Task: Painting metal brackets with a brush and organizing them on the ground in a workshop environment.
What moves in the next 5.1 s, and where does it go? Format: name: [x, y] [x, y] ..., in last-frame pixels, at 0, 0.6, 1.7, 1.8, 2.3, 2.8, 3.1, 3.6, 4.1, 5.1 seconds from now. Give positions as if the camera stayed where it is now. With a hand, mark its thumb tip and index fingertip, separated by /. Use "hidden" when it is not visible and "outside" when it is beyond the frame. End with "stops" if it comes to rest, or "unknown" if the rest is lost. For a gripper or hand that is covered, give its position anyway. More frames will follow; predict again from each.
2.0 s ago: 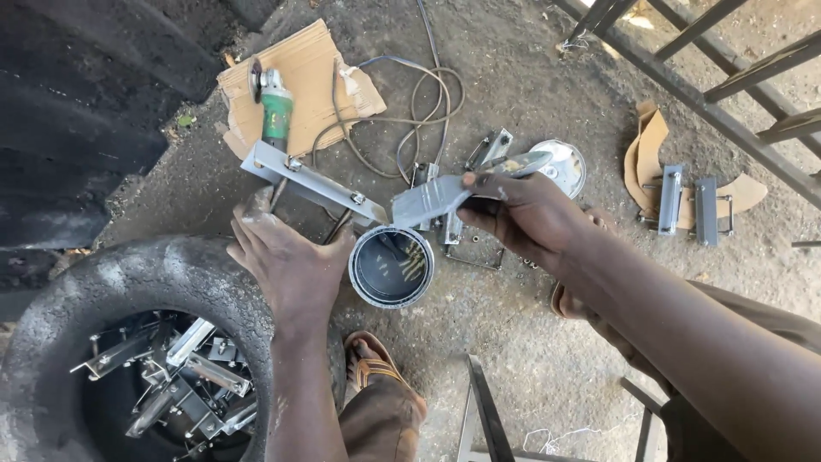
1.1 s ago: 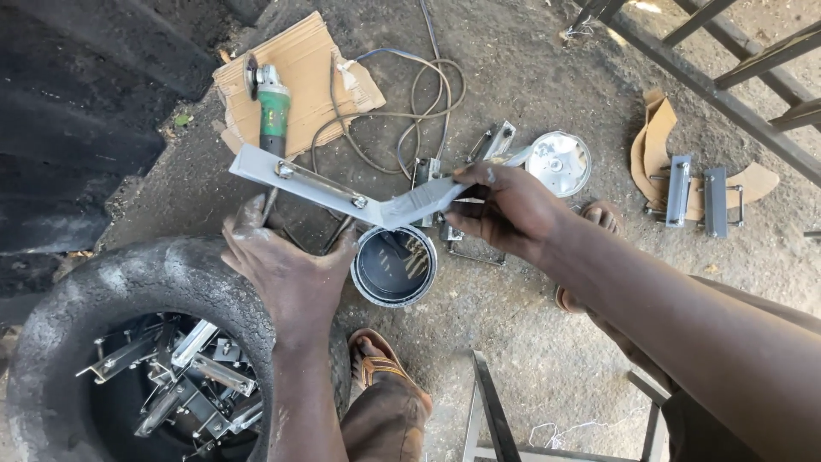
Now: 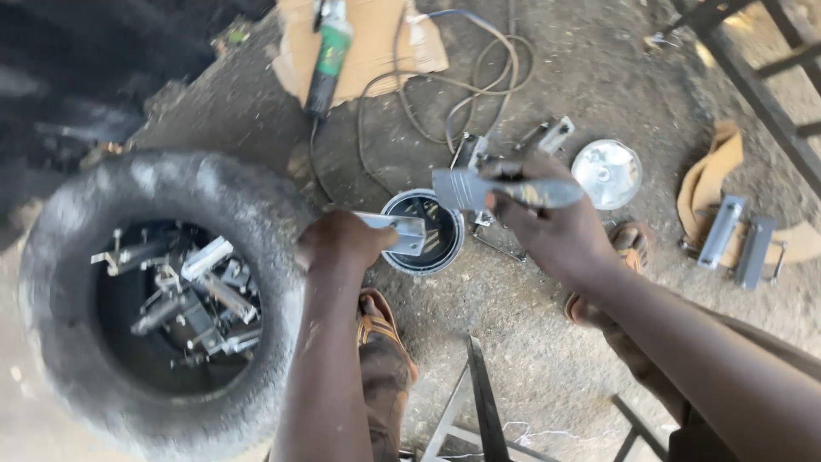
paintbrush with gray paint: [498, 193] [463, 232] [465, 216] [468, 207] [514, 159] [486, 181] [461, 207] [467, 198] [530, 138] [528, 158]
gray metal angle bracket: [385, 232] [404, 233] [406, 229] [409, 225] [403, 187] [411, 223] [419, 234] [418, 226] [400, 168] [400, 142]
left hand: [401, 230]/[342, 226] [429, 234]/[366, 238] [418, 218]/[368, 245] [423, 214]/[367, 241] [413, 189]/[357, 210] [421, 217]/[365, 234] [434, 223]/[373, 241] [431, 221]/[369, 234] [416, 202]/[347, 156] [421, 190]/[345, 130]
right hand: [488, 208]/[492, 182] [465, 244]/[451, 227] [460, 227]/[457, 211] [470, 214]/[462, 200] [525, 155]/[520, 157] [480, 192]/[477, 176] [455, 215]/[448, 204] [465, 204]/[458, 190] [545, 129]/[540, 137] [540, 143]/[528, 152]

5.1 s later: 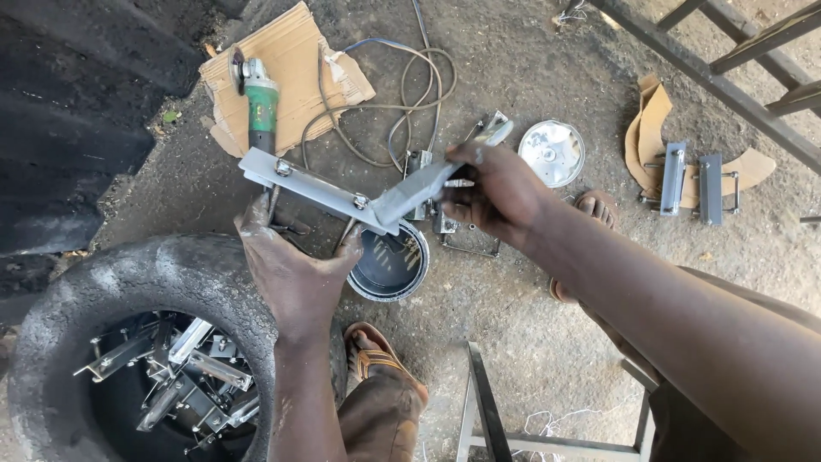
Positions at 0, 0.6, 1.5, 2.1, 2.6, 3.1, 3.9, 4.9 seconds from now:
paintbrush with gray paint: [443, 173] [489, 166] [496, 258] [526, 177] [490, 215] [482, 229] [477, 228] [435, 237]
gray metal angle bracket: [318, 191] [363, 288] [358, 237] [366, 207] [376, 211] [383, 217] [390, 226] [390, 225]
wide square U-bolt: [468, 249] [468, 249] [458, 249] [456, 166] [425, 206] [421, 216] [415, 211] [346, 207]
left hand: [353, 228]/[259, 196] [383, 297]/[330, 285] [336, 217]/[364, 264] [324, 208]/[386, 252] [341, 207]/[403, 257] [344, 210]/[403, 259] [361, 215]/[405, 264] [366, 226]/[416, 260]
right hand: [447, 157]/[443, 166] [466, 159]/[463, 166] [475, 265]/[474, 251] [486, 178]/[475, 163] [448, 211]/[440, 205] [442, 223]/[437, 219] [442, 229]/[438, 214] [406, 261]/[408, 211]

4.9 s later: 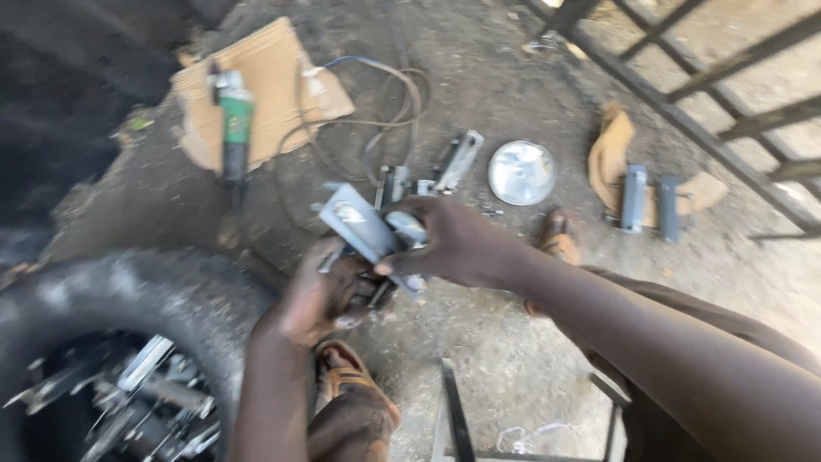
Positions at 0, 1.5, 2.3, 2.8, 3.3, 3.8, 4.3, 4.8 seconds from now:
paintbrush with gray paint: [409, 241] [502, 153] [450, 194] [449, 240] [450, 247] [447, 254] [421, 248] [456, 241]
gray metal angle bracket: [366, 231] [600, 187] stops
metal angle bracket with holes: [425, 190] [425, 190] [425, 190] [425, 190] [425, 220] [385, 233] [381, 232] [325, 235]
small square U-bolt: hidden hidden hidden hidden hidden [386, 230] [387, 227] [429, 239]
left hand: [341, 231]/[391, 268] [384, 242]/[391, 265] [369, 225]/[373, 250] [371, 226]/[366, 248] [386, 229]/[381, 247] [380, 222]/[399, 231] [379, 238]/[381, 236] [305, 231]/[309, 227]
right hand: [379, 265]/[383, 216] [506, 165]/[500, 144] [427, 178]/[432, 180] [426, 226]/[434, 226] [429, 234]/[437, 238] [412, 247]/[413, 237] [379, 238]/[391, 246] [426, 238]/[433, 245]

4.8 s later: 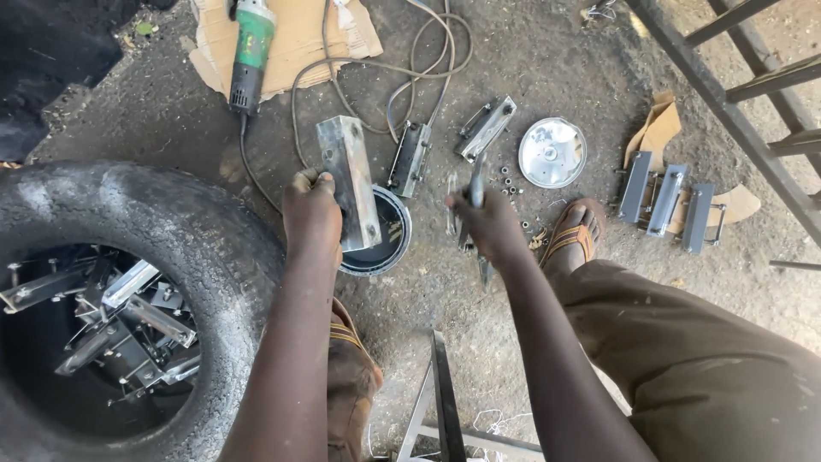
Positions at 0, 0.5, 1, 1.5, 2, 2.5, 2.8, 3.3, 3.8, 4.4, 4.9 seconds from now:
paintbrush with gray paint: [480, 216] [467, 252] [405, 185] [378, 206] [368, 227] [387, 218] [410, 165] [461, 98] [524, 58] [523, 41] outside
metal angle bracket with holes: [349, 184] [343, 178] [332, 161] [206, 145] [165, 147] [215, 135] [255, 122] [368, 135] [408, 130] [391, 129] [393, 119]
small square U-bolt: [452, 208] [442, 251] [434, 283] stops
left hand: [322, 177]/[327, 174] [338, 161]/[334, 158] [327, 205]/[334, 221] [201, 160]/[214, 150] [184, 135]/[199, 181] [211, 154]/[233, 154] [229, 157]/[249, 152] [335, 164]/[343, 155] [379, 161]/[390, 144] [349, 163]/[365, 152] [337, 157]/[353, 146]
right hand: [449, 207]/[455, 215] [442, 210]/[443, 225] [380, 113]/[389, 133] [370, 212]/[375, 202] [367, 239]/[366, 226] [383, 227]/[392, 224] [421, 148]/[416, 149] [456, 88]/[451, 92] [514, 51]/[514, 57] [510, 32]/[511, 47] outside

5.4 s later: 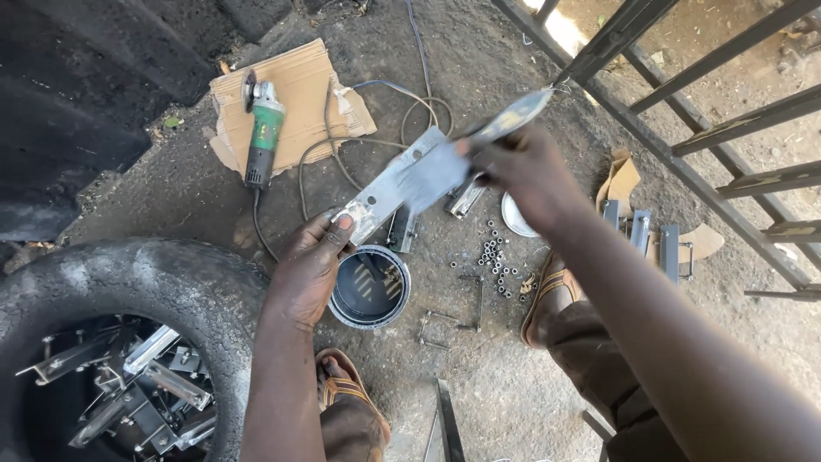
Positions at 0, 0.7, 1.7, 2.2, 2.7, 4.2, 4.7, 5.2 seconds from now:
paintbrush with gray paint: [472, 146] [454, 146] [486, 124] [482, 121] [442, 163] [519, 96] [499, 120] [472, 138]
metal angle bracket with holes: [390, 187] [385, 205] [378, 178] [389, 190] [398, 177] [394, 184] [386, 176] [388, 178]
left hand: [353, 219]/[366, 207] [365, 217]/[380, 221] [326, 218]/[335, 203] [343, 212]/[356, 214] [346, 212]/[361, 207] [342, 218]/[337, 241] [345, 211]/[339, 238] [341, 210]/[334, 238]
right hand: [459, 147]/[463, 141] [445, 147]/[448, 142] [469, 126]/[461, 131] [467, 132]/[467, 117] [431, 169]/[425, 153] [513, 93]/[512, 95] [463, 120]/[467, 117] [454, 151]/[452, 127]

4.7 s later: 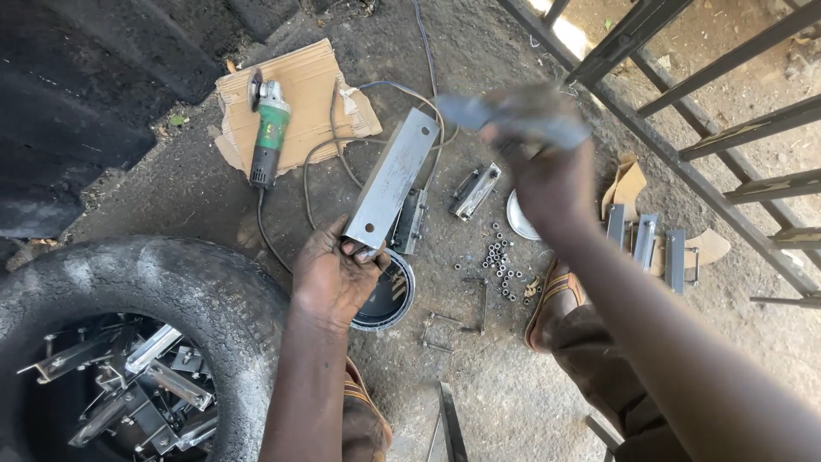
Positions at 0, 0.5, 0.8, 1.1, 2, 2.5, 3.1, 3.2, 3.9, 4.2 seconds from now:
paintbrush with gray paint: [511, 122] [482, 140] [530, 108] [544, 98] [481, 154] [415, 273] [475, 196] [464, 202] [536, 124] [467, 205]
metal angle bracket with holes: [393, 177] [394, 180] [395, 180] [398, 184] [394, 177] [364, 169] [405, 175] [408, 176] [397, 173] [381, 164]
left hand: [350, 213]/[344, 239] [347, 212]/[340, 239] [349, 213]/[344, 238] [345, 217]/[349, 229] [349, 212]/[342, 240] [331, 206]/[330, 234] [358, 214]/[356, 236] [356, 213]/[355, 238] [348, 215]/[347, 236] [349, 211]/[342, 240]
right hand: [473, 121]/[478, 119] [463, 153]/[461, 129] [510, 111]/[512, 88] [530, 94]/[530, 95] [466, 156]/[463, 140] [404, 275]/[390, 272] [466, 200]/[454, 182] [458, 209]/[446, 194] [528, 129]/[523, 113] [456, 210]/[445, 202]

